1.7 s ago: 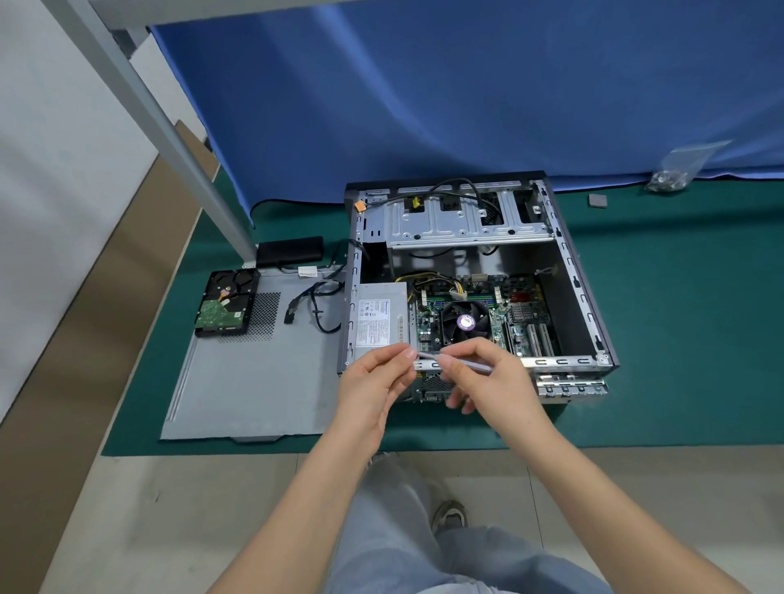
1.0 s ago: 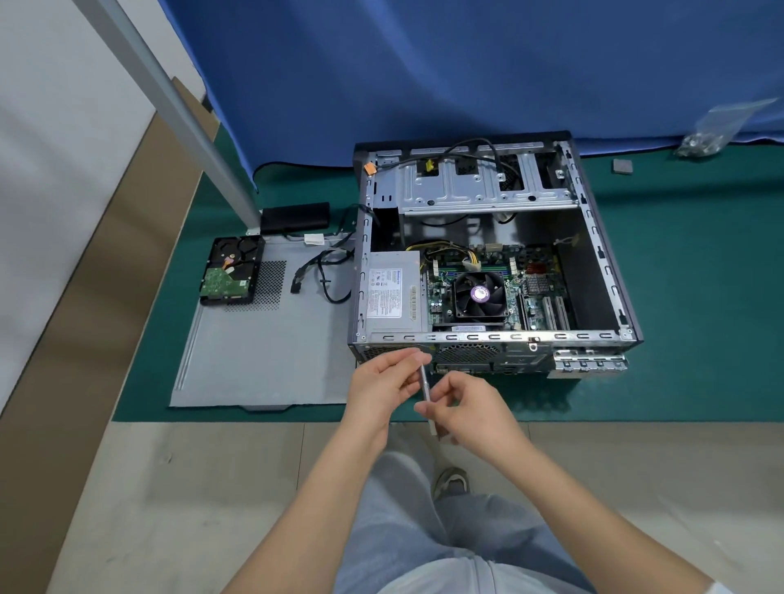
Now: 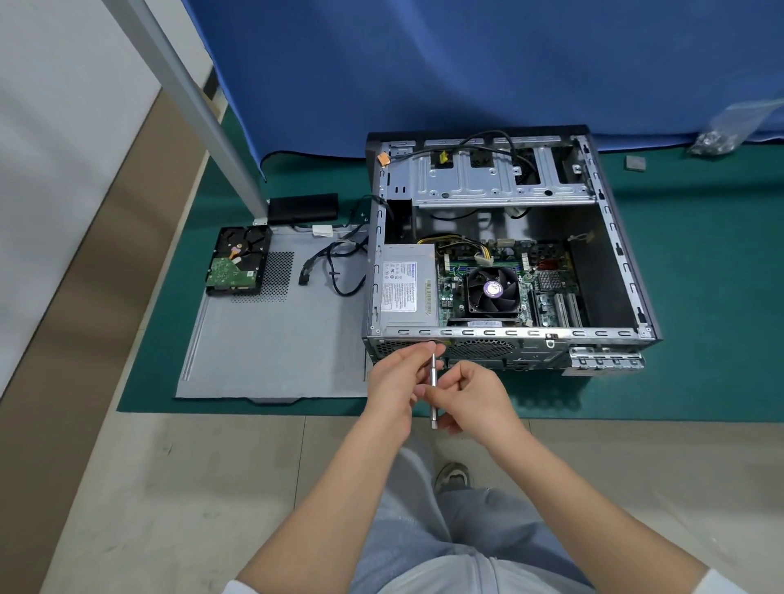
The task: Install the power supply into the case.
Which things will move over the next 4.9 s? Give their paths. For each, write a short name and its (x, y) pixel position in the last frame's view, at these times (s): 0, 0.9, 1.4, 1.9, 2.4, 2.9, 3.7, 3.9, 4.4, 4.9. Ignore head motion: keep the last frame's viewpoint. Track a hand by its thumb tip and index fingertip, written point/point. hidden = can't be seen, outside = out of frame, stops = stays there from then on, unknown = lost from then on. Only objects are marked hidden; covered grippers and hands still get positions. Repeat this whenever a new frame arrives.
silver precision screwdriver: (434, 389) (438, 390) (434, 389) (435, 387) (443, 388) (437, 388) (436, 391) (452, 384) (440, 258) (419, 159)
left hand: (434, 348)/(436, 347) (445, 347)/(438, 346) (441, 350)/(440, 353) (445, 348)/(441, 352) (445, 351)/(444, 353) (441, 354)/(450, 355) (449, 349)/(450, 361) (451, 348)/(454, 360) (404, 256)/(411, 258) (320, 201)/(326, 196)
right hand: (411, 389)/(442, 390) (419, 386)/(434, 391) (414, 385)/(433, 389) (418, 391)/(427, 391) (419, 384)/(433, 390) (429, 373)/(416, 389) (425, 383)/(426, 390) (440, 381)/(444, 386) (421, 252)/(415, 255) (401, 159)/(404, 161)

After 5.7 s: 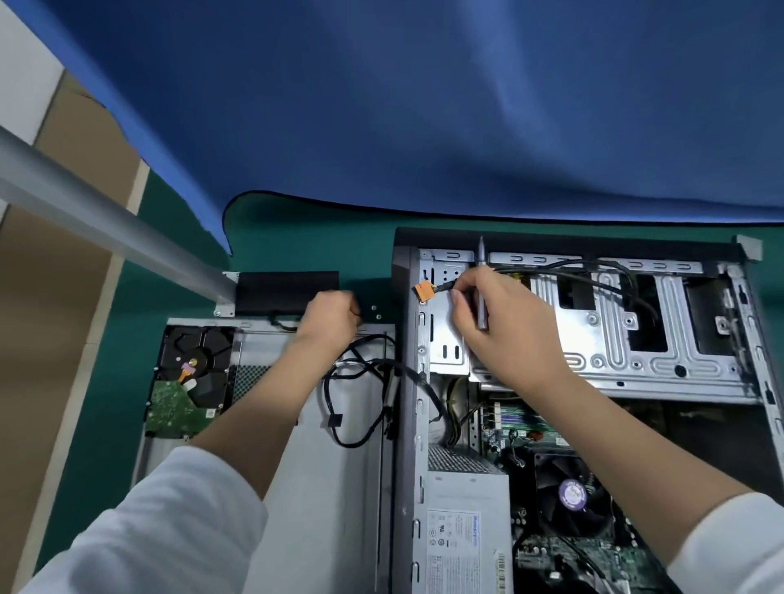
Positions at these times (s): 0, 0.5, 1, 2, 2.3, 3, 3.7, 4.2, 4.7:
silver precision screwdriver: (481, 284) (485, 288) (520, 487) outside outside outside outside outside outside
small silver screw: hidden hidden (443, 426) outside outside outside outside hidden hidden
left hand: (351, 316)/(353, 313) (350, 301)/(346, 297) (422, 426)/(428, 413) outside outside outside outside (412, 589)/(413, 593) (410, 584)/(414, 589)
right hand: (456, 293)/(459, 295) (463, 289)/(457, 288) (498, 482)/(480, 448) outside outside outside outside outside outside

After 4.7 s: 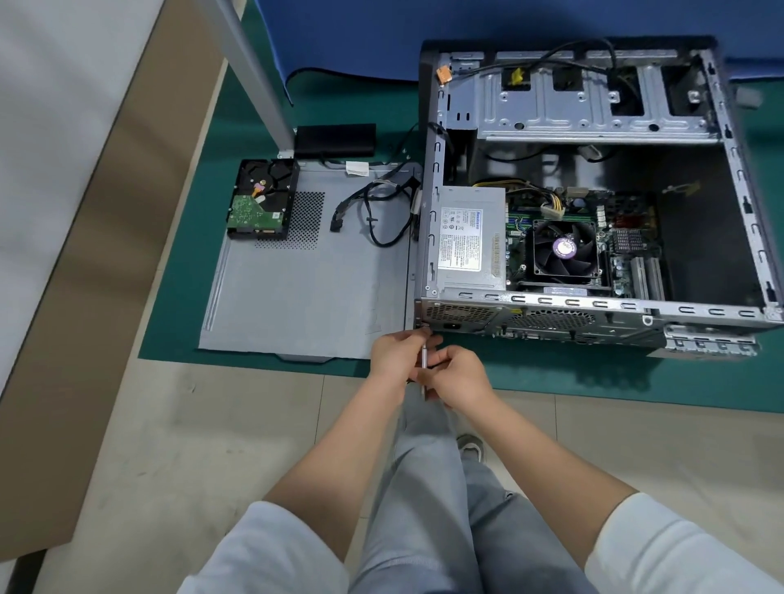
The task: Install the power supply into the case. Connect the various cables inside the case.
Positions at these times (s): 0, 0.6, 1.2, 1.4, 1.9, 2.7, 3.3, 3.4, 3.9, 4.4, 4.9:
silver precision screwdriver: (424, 363) (429, 366) (431, 364) (429, 367) (427, 360) (420, 367) (428, 361) (427, 360) (429, 343) (428, 345) (426, 357)
left hand: (429, 332)/(433, 335) (434, 334)/(425, 331) (438, 331)/(427, 334) (432, 337)/(432, 341) (437, 336)/(427, 339) (436, 334)/(425, 333) (430, 344)/(430, 344) (434, 341)/(431, 342) (409, 335)/(412, 325) (400, 345)/(411, 337) (427, 344)/(436, 353)
right hand: (406, 372)/(424, 367) (413, 368)/(424, 372) (419, 370)/(424, 376) (426, 366)/(420, 371) (422, 368)/(415, 369) (418, 365)/(415, 369) (413, 368)/(418, 373) (417, 365)/(417, 371) (426, 354)/(421, 366) stops

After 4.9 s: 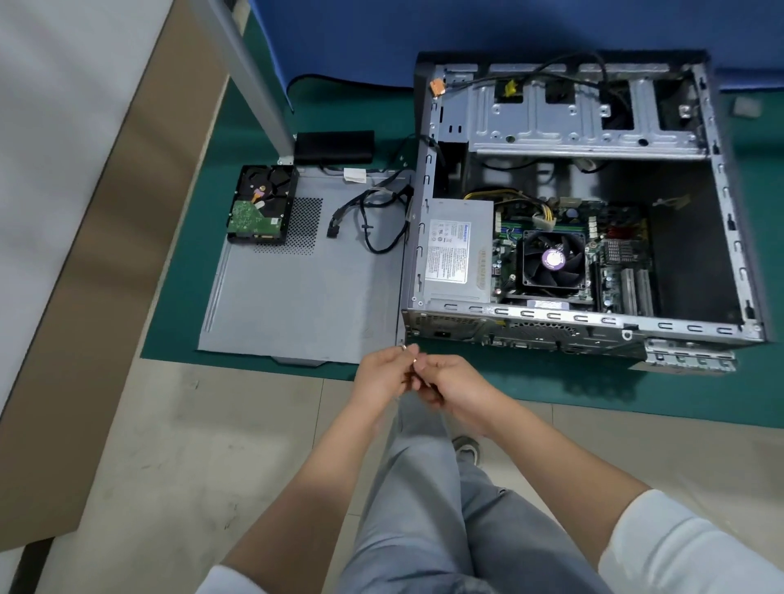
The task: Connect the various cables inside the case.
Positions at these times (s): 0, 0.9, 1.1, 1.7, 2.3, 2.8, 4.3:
silver precision screwdriver: (413, 365) (343, 250) (345, 253) (345, 263) (346, 272) stops
black cable with white label: (355, 175) (355, 175) (355, 175) (356, 169) outside (597, 8) (616, 60)
left hand: (416, 351)/(425, 361) (360, 263)/(340, 261) (361, 263)/(342, 254) (421, 120)/(430, 135) (511, 14)/(547, 13) (659, 34)/(698, 58) (480, 64)/(493, 55)
right hand: (413, 361)/(414, 382) (409, 195)/(413, 202) (407, 196)/(408, 201) (423, 157)/(437, 163) (525, 121)/(532, 133) outside outside

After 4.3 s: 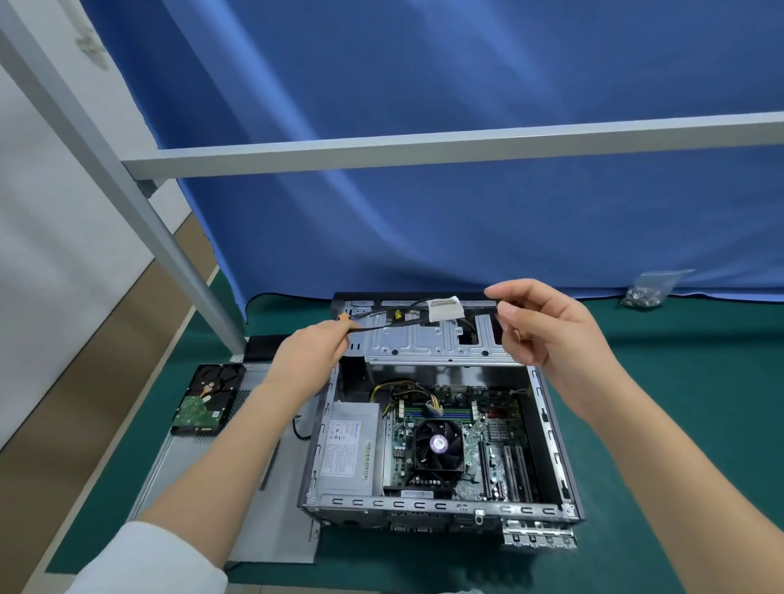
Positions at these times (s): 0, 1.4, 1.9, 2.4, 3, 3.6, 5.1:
black cable with white label: (443, 310) (408, 408) (385, 412) (385, 418) stops
left hand: (342, 330)/(355, 319) (511, 391)/(518, 374) (502, 398)/(495, 391) (501, 398)/(507, 389) (505, 393)/(508, 380) (503, 393)/(506, 394) (510, 395)/(516, 388)
right hand: (497, 312)/(486, 300) (510, 386)/(512, 383) (525, 367)/(534, 355) stops

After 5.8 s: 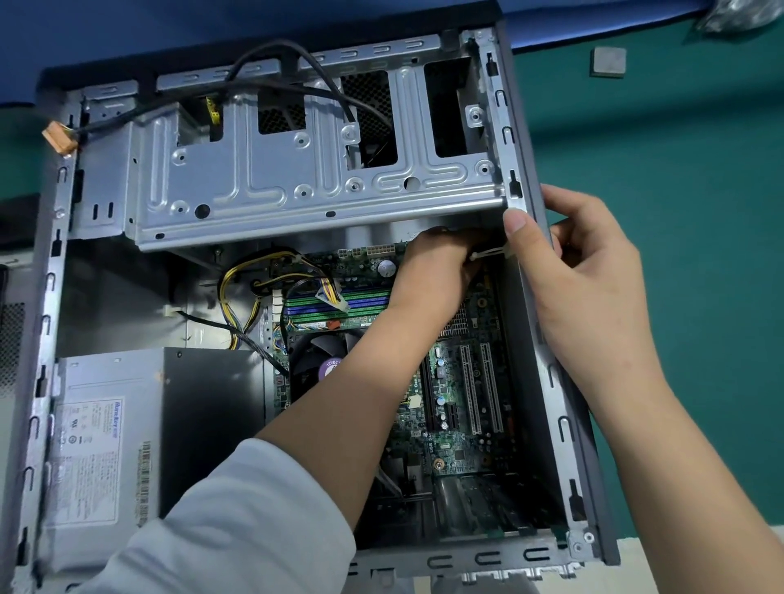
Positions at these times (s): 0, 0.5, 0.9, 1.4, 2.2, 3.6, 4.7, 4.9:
left hand: (473, 254)/(486, 237) (464, 254)/(479, 237) (471, 257)/(486, 243) (473, 251)/(488, 235) (464, 258)/(476, 245) (456, 257)/(484, 222) (464, 259)/(478, 246) (462, 260)/(471, 255)

